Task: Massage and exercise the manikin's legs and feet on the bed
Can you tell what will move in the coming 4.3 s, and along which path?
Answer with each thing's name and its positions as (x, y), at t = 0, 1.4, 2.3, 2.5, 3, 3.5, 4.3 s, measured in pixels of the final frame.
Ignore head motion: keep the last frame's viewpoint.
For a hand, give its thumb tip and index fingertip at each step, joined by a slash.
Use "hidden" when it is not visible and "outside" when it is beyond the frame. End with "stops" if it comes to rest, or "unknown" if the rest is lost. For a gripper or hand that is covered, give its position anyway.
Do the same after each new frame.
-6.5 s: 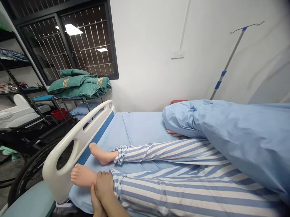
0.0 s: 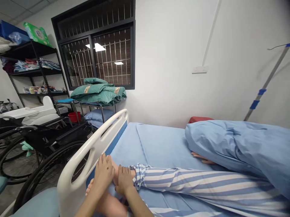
manikin's right foot: (115, 171) (113, 176) stops
left hand: (111, 165)/(111, 156) (112, 160)/(111, 164) (111, 162)/(110, 163) (110, 165)/(107, 168) (109, 164)/(109, 163) (109, 165)/(109, 166) (109, 163)/(108, 162)
right hand: (117, 187)/(120, 168) (115, 192)/(121, 176) stops

